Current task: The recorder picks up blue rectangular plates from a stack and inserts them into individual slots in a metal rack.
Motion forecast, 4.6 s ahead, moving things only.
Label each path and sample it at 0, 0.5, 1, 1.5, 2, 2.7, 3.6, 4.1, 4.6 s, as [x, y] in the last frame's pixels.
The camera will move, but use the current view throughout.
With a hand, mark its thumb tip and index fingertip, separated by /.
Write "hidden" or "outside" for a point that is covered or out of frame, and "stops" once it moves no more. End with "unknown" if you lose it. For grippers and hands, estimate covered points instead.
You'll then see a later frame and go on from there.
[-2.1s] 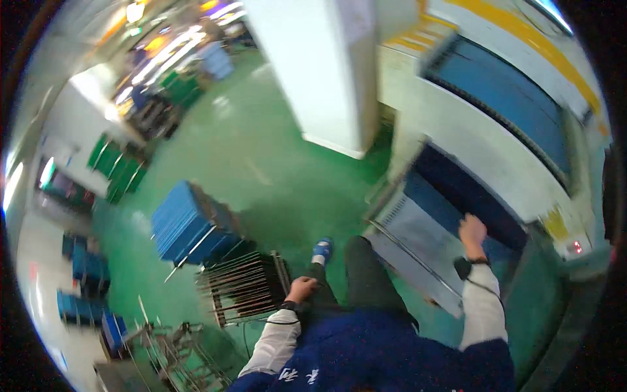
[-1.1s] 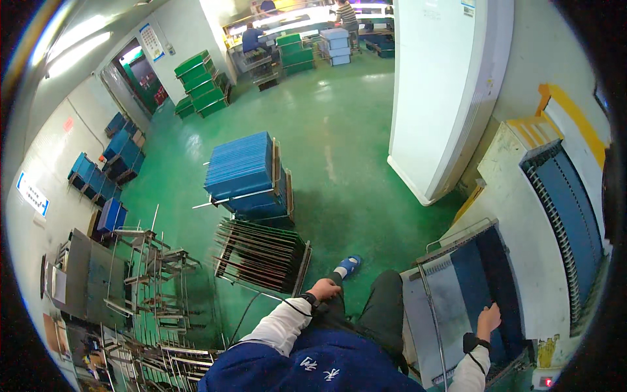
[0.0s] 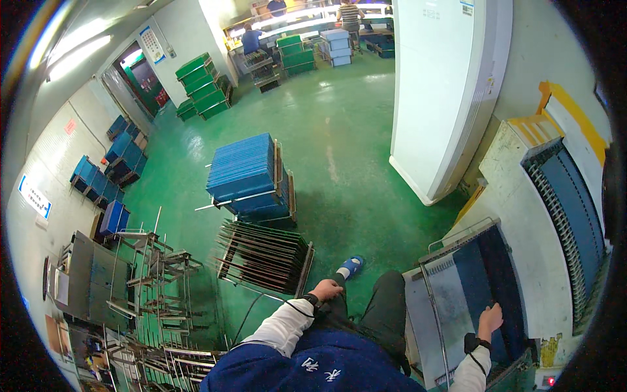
blue rectangular plate: [479, 297] [479, 297] [479, 297] [479, 296] [480, 296] [482, 295] [579, 251] [582, 244] [584, 241]
right hand: [489, 309]/[495, 307] [489, 309]/[496, 307] [490, 308]/[496, 307] [490, 308]/[495, 308] [490, 308]/[496, 307] [493, 311]/[501, 308] [565, 285]/[563, 284] [563, 261]/[556, 261] [568, 260]/[561, 259]

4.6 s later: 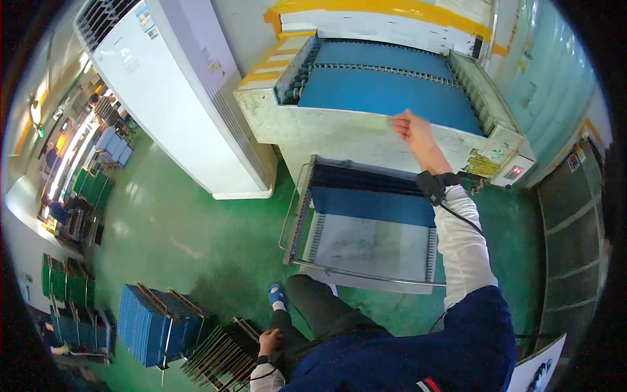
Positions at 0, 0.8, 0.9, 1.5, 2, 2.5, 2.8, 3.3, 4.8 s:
blue rectangular plate: [390, 96] [293, 149] [288, 150] [179, 284] stops
blue rectangular plate: [373, 206] [373, 206] [373, 206] [373, 206] [373, 206] [369, 206] [368, 212] [367, 216] [365, 219]
right hand: [407, 109]/[399, 116] [411, 103]/[414, 95] [410, 103]/[414, 94] [385, 198]/[386, 180] [386, 210]/[384, 189] [386, 201]/[389, 198] [386, 207]/[389, 203] [379, 216]/[384, 205] [379, 216]/[384, 208]

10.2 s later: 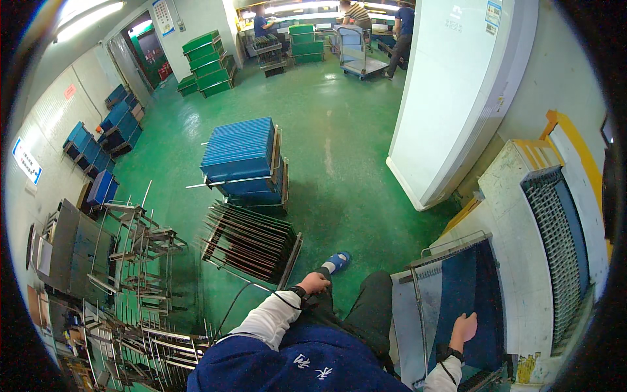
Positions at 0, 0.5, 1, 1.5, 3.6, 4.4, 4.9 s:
blue rectangular plate: [458, 307] [457, 311] [511, 287] [550, 263] [568, 231] stops
blue rectangular plate: hidden hidden hidden [478, 300] [478, 300] [467, 293] [465, 285]
right hand: [466, 316]/[472, 316] [466, 318]/[477, 314] [514, 327]/[520, 325] [541, 312]/[541, 309] [503, 281]/[513, 271] [479, 309]/[485, 307] [478, 310]/[485, 307]

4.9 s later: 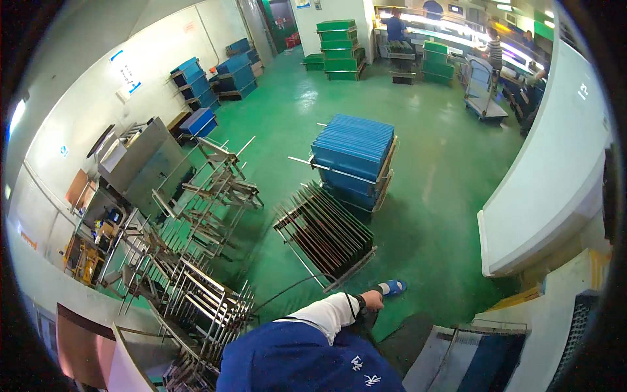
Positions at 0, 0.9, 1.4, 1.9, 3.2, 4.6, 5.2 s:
blue rectangular plate: [484, 367] [493, 365] [488, 390] hidden hidden hidden hidden
blue rectangular plate: hidden hidden hidden [490, 388] [490, 388] outside outside

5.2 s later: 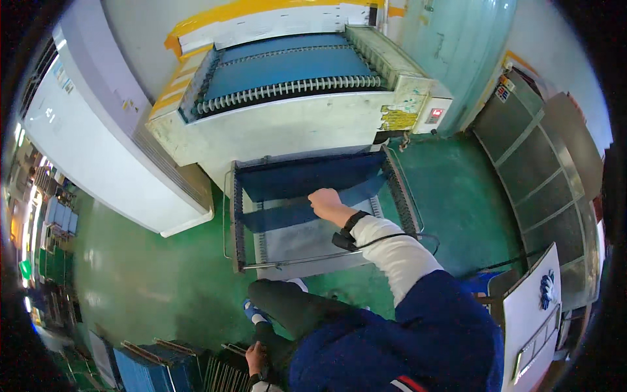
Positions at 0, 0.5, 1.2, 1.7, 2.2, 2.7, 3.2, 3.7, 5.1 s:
blue rectangular plate: [309, 209] [286, 228] [286, 228] [295, 227] [297, 230] [291, 223] [276, 236] [269, 241] [273, 247]
left hand: [257, 341]/[262, 346] [261, 336]/[265, 339] [263, 334]/[265, 336] [258, 337]/[259, 339] [245, 344]/[244, 346] [230, 357]/[230, 356] [215, 354]/[214, 356] [207, 354]/[210, 358] [216, 356]/[214, 357]
right hand: [315, 205]/[316, 204] [313, 207]/[313, 200] [311, 209]/[307, 197] [311, 207]/[307, 195] [311, 210]/[306, 198] [313, 204]/[307, 194] [312, 207]/[312, 191] [316, 209]/[317, 199] [305, 219]/[304, 204]

